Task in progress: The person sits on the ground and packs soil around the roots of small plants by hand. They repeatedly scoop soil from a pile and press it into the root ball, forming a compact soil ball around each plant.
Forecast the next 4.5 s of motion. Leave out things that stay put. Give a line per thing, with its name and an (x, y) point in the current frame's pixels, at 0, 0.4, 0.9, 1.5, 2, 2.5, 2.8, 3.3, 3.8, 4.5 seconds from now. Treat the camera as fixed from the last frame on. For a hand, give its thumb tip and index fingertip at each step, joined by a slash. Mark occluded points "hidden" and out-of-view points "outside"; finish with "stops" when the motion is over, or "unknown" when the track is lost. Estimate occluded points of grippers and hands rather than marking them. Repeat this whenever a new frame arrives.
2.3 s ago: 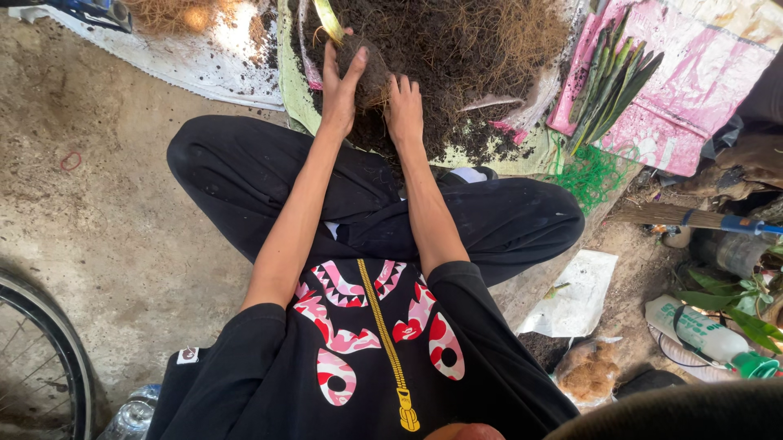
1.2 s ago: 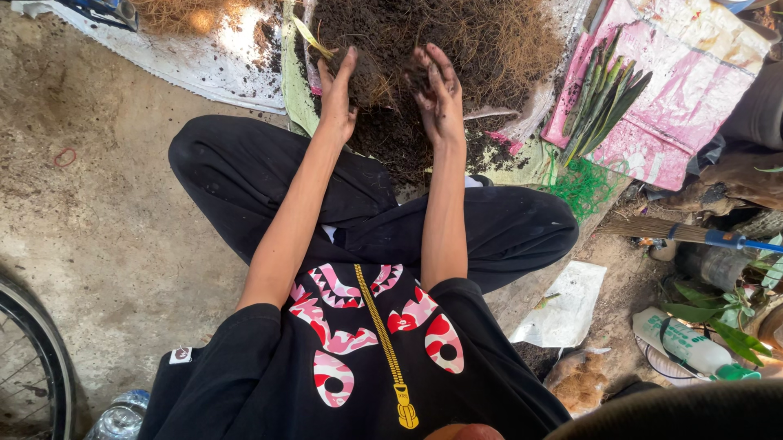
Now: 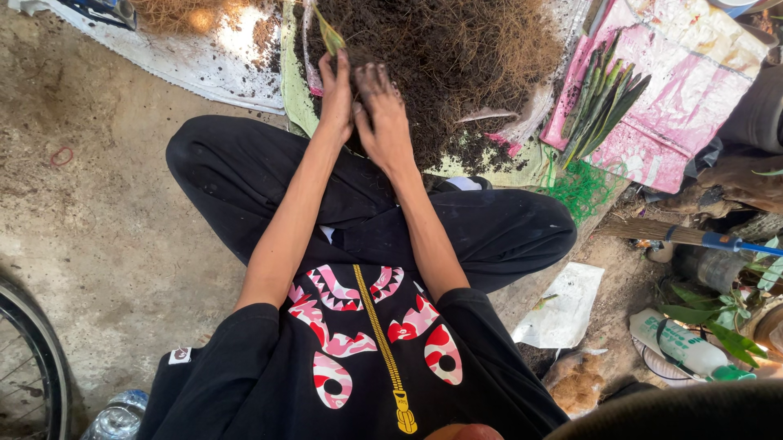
snake plant cutting in soil ball: (354, 84) (374, 81) (390, 96) (391, 71) (329, 68) stops
left hand: (338, 55)/(339, 50) (371, 62)/(354, 43) (410, 88)/(393, 56) (412, 87)/(376, 37) (336, 56)/(291, 60) (340, 56)/(296, 55) (338, 53)/(293, 58) (343, 61)/(302, 52) (336, 60)/(294, 55) (338, 59)/(294, 55)
right hand: (361, 104)/(364, 73) (421, 72)/(401, 60) (419, 76)/(392, 66) (430, 79)/(398, 67) (353, 107)/(395, 57) (369, 83)/(366, 42) (391, 59)/(397, 50) (433, 56)/(463, 31) (437, 60)/(459, 52) (427, 57)/(425, 61)

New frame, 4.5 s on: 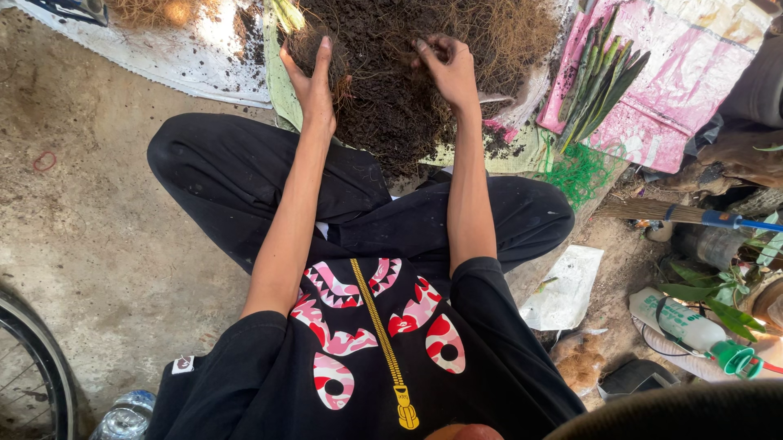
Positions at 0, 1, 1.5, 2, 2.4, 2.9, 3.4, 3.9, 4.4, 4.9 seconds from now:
snake plant cutting in soil ball: (317, 56) (321, 59) (316, 57) (316, 58) (314, 58) (315, 59) (314, 60) (316, 63) (323, 61) (343, 61)
left hand: (327, 49)/(281, 45) (330, 48)/(286, 44) (327, 47)/(281, 49) (326, 48)/(282, 47) (326, 49)/(281, 47) (325, 50)/(280, 54) (324, 51)/(280, 53) (326, 54)/(284, 57) (325, 48)/(287, 43) (325, 48)/(311, 37)
right hand: (420, 45)/(418, 48) (386, 69)/(392, 59) (397, 47)/(423, 30) (405, 51)/(422, 32) (407, 49)/(417, 32) (400, 53)/(405, 41) (416, 49)/(413, 31) (490, 11)/outside (410, 63)/(424, 39) (394, 79)/(386, 72)

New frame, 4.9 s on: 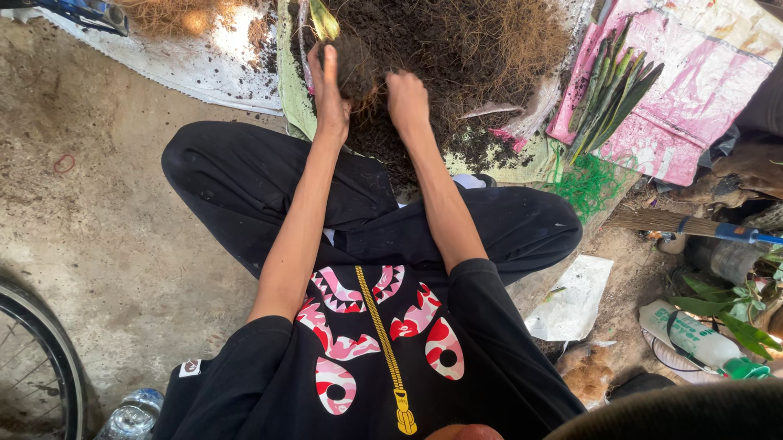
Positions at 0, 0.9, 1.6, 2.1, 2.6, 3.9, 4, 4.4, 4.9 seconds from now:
snake plant cutting in soil ball: (350, 67) (352, 71) (368, 90) (376, 85) (334, 82) (337, 86) (336, 87) (341, 82) (357, 80)
left hand: (333, 55)/(319, 44) (354, 64)/(320, 52) (382, 74)/(356, 51) (396, 84)/(373, 50) (331, 61)/(276, 49) (325, 65)/(275, 69) (326, 66)/(278, 71) (319, 63)/(301, 56) (345, 66)/(327, 64)
right hand: (401, 85)/(394, 77) (387, 55)/(383, 37) (403, 67)/(391, 63) (413, 50)/(384, 53) (365, 90)/(387, 33) (414, 17)/(418, 11) (412, 16)/outside (381, 102)/(372, 85) (405, 84)/(402, 78)

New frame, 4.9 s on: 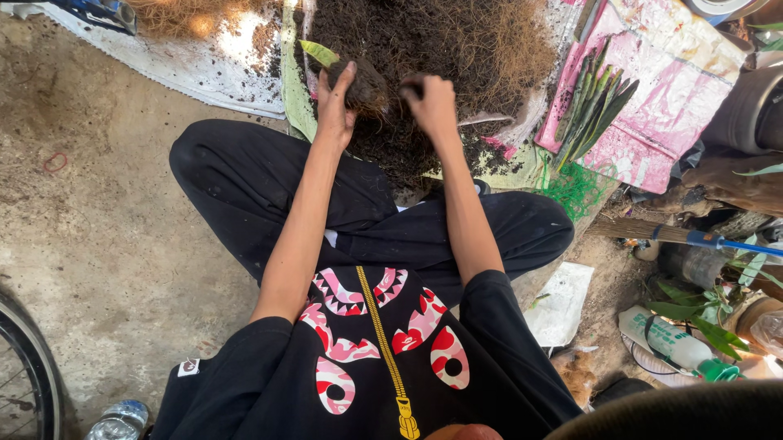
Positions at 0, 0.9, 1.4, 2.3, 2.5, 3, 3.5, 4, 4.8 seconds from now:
snake plant cutting in soil ball: (361, 84) (379, 90) (396, 105) (365, 77) (328, 66) (325, 79) (325, 80) (327, 80) (337, 84)
left hand: (351, 70)/(330, 68) (394, 91)/(363, 54) (417, 95)/(408, 94) (392, 84)/(358, 50) (351, 60)/(302, 38) (344, 70)/(291, 66) (338, 68)/(284, 73) (340, 70)/(287, 71) (349, 73)/(302, 69)
right hand: (407, 89)/(404, 83) (427, 73)/(388, 69) (411, 85)/(419, 62) (417, 77)/(381, 63) (360, 95)/(386, 55) (338, 60)/(368, 8) (378, 83)/(384, 57) (425, 56)/(442, 32) (435, 55)/(431, 38)

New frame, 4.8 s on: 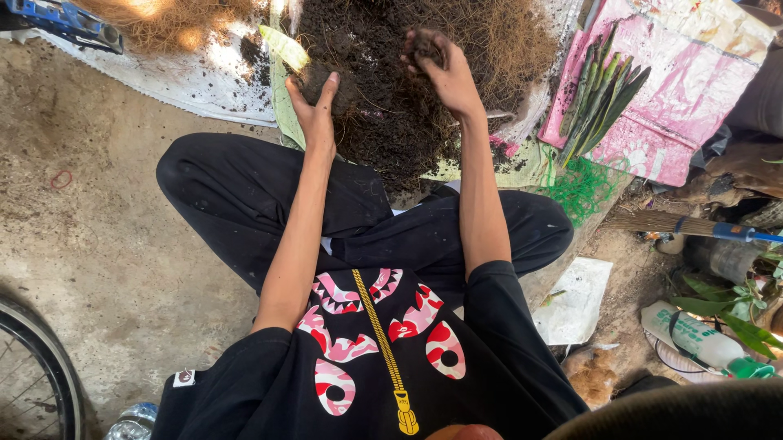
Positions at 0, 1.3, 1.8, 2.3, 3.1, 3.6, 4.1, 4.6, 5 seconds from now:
snake plant cutting in soil ball: (324, 88) (336, 89) (335, 97) (371, 110) (382, 100) (370, 79) (342, 81) (352, 88) (337, 86)
left hand: (334, 77)/(289, 75) (347, 87)/(323, 66) (336, 79)/(319, 69) (396, 104)/(373, 90) (410, 88)/(399, 84) (396, 84)/(364, 32) (361, 71)/(312, 33) (369, 77)/(325, 41) (345, 68)/(295, 56)
right hand: (419, 54)/(415, 37) (391, 89)/(387, 80) (362, 99)/(357, 73) (399, 80)/(375, 74) (405, 77)/(404, 55) (409, 68)/(373, 62) (351, 113)/(378, 51) (369, 114)/(376, 79) (381, 94)/(399, 95)

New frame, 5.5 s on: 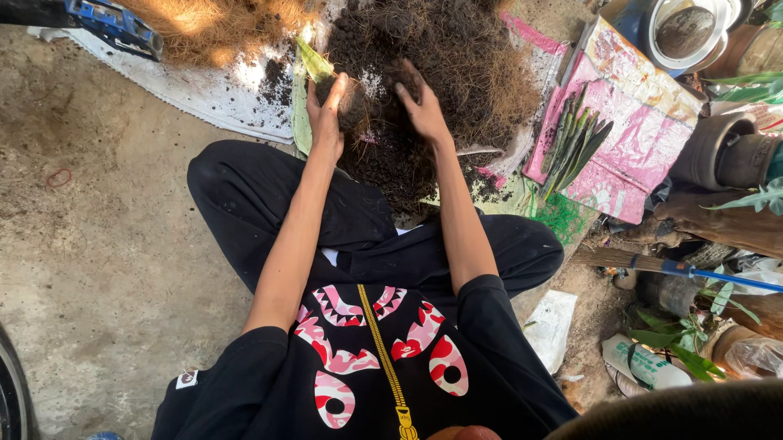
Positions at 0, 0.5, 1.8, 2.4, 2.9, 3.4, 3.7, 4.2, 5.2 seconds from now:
snake plant cutting in soil ball: (341, 100) (347, 103) (357, 120) (384, 132) (406, 131) (413, 119) (391, 110) (317, 93) (319, 94)
left hand: (342, 84)/(311, 84) (345, 87)/(315, 82) (361, 101)/(345, 93) (404, 124)/(400, 113) (430, 129)/(430, 106) (437, 115)/(430, 86) (418, 122)/(390, 73) (340, 94)/(295, 56) (339, 87)/(291, 60)
right hand: (398, 91)/(406, 69) (384, 150)/(391, 126) (376, 136)/(382, 103) (417, 107)/(381, 102) (428, 117)/(410, 103) (446, 113)/(408, 98) (439, 115)/(402, 91) (343, 144)/(380, 101) (378, 113)/(375, 98)

